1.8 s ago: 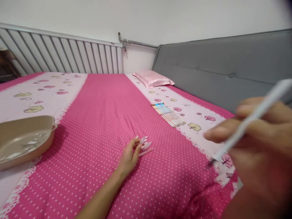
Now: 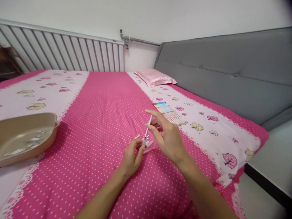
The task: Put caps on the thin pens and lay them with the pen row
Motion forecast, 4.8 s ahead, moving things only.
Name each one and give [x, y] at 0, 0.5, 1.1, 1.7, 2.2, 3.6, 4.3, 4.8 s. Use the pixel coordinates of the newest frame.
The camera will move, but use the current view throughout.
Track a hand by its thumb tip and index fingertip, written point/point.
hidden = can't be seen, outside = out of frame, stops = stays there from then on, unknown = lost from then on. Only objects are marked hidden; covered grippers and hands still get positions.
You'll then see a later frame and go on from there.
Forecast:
thin white pen refill: [149, 125] [145, 130] [135, 132] [131, 132] [132, 132] [144, 137] stops
translucent pink pen barrel: [144, 142] [143, 141] [136, 137] [132, 138] [133, 138] [141, 142] stops
translucent pink pen cap: [149, 150] [149, 150] [149, 150] [145, 153] [145, 144] [152, 121] [148, 123] [146, 125]
left hand: [143, 147]/[145, 144] [142, 146]/[145, 142] [138, 140]/[140, 137] [133, 139]/[135, 138] [134, 139]/[136, 138] [142, 144]/[143, 142] stops
right hand: [151, 125]/[145, 110] [147, 130]/[140, 117] [151, 133]/[145, 127] [149, 148]/[148, 151] [151, 141]/[149, 142] [151, 122]/[150, 120] [147, 126]/[146, 124] [145, 128]/[144, 126]

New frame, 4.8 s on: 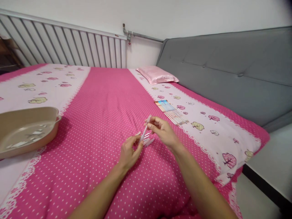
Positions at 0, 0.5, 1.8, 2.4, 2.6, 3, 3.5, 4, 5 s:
left hand: [142, 141]/[143, 138] [143, 141]/[145, 138] [146, 142]/[147, 141] stops
right hand: [146, 124]/[145, 123] [144, 128]/[144, 124] [143, 130]/[145, 124] [142, 134]/[142, 127] [141, 134]/[143, 127] [143, 132]/[142, 121] [141, 135]/[142, 125] [144, 131]/[142, 122] [144, 132]/[142, 123]

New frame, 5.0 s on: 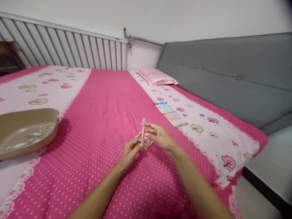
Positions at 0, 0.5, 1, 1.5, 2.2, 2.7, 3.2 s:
translucent pink pen barrel: [142, 142] [144, 142] [144, 142] [142, 143] [142, 143] [137, 137] [134, 135]
translucent pink pen cap: [144, 125] [145, 125] [144, 126] [142, 127] [141, 127] [128, 123] [123, 124]
left hand: [144, 143]/[147, 145] [145, 144]/[148, 145] [146, 145]/[146, 147] [148, 147]/[142, 149] [147, 146]/[140, 148] [141, 139]/[142, 136] [137, 137]/[140, 135]
right hand: [144, 134]/[142, 125] [141, 135]/[140, 128] [139, 138]/[140, 133] [137, 139]/[138, 134] [136, 139]/[137, 135] [138, 141]/[137, 132] [139, 142]/[138, 138]

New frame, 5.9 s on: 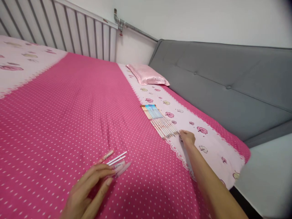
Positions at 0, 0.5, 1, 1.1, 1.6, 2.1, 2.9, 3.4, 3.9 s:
thin white pen refill: [117, 158] [117, 158] [117, 158] [117, 158] [122, 161] [119, 162] [122, 161] [126, 165] [137, 159]
translucent pink pen barrel: hidden hidden hidden hidden hidden hidden [110, 178] [109, 178] [109, 169]
left hand: [109, 183]/[114, 173] [98, 168]/[95, 154] [111, 179]/[106, 161] [112, 181]/[109, 160] [111, 188]/[116, 166] [113, 187]/[115, 164] [107, 180]/[113, 172] [107, 177]/[113, 171] [102, 170]/[106, 167]
right hand: [180, 131]/[180, 131] [144, 137]/[147, 133] [123, 168]/[121, 155] [122, 174]/[121, 158] [124, 184]/[128, 160] [129, 183]/[124, 164] [133, 176]/[128, 169] [131, 181]/[128, 169] [142, 172]/[140, 161]

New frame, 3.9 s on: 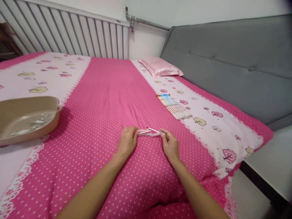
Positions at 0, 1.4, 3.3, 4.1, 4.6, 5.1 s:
thin white pen refill: [156, 131] [156, 133] [131, 124] [141, 132] [137, 127] [145, 132]
translucent pink pen barrel: [141, 131] [139, 131] [129, 129] [136, 135] [133, 132] [141, 138]
left hand: [137, 131]/[138, 131] [134, 131]/[136, 129] [132, 130]/[132, 134] [138, 137]/[137, 139] [140, 133]/[140, 135] [151, 139]/[151, 139]
right hand: [163, 134]/[160, 129] [164, 134]/[165, 129] [158, 141]/[163, 127] [157, 143]/[159, 132] [156, 142]/[159, 130] [154, 139]/[151, 137]

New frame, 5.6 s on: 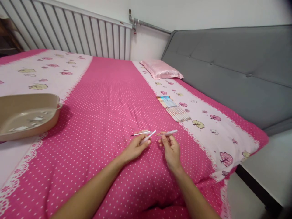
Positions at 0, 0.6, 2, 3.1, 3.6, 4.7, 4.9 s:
translucent pink pen barrel: [144, 141] [148, 143] [151, 142] [151, 152] stops
translucent pink pen cap: [170, 133] [172, 132] [163, 134] [161, 134] [160, 134] stops
left hand: [151, 141]/[152, 142] [153, 146]/[152, 150] [151, 143]/[155, 148] [156, 152]/[156, 155] [155, 150]/[157, 155] stops
right hand: [163, 135]/[160, 133] [165, 135]/[163, 132] [156, 138]/[155, 133] [154, 141]/[153, 142] [159, 139]/[152, 135] [156, 141]/[151, 139] [154, 141]/[151, 139]

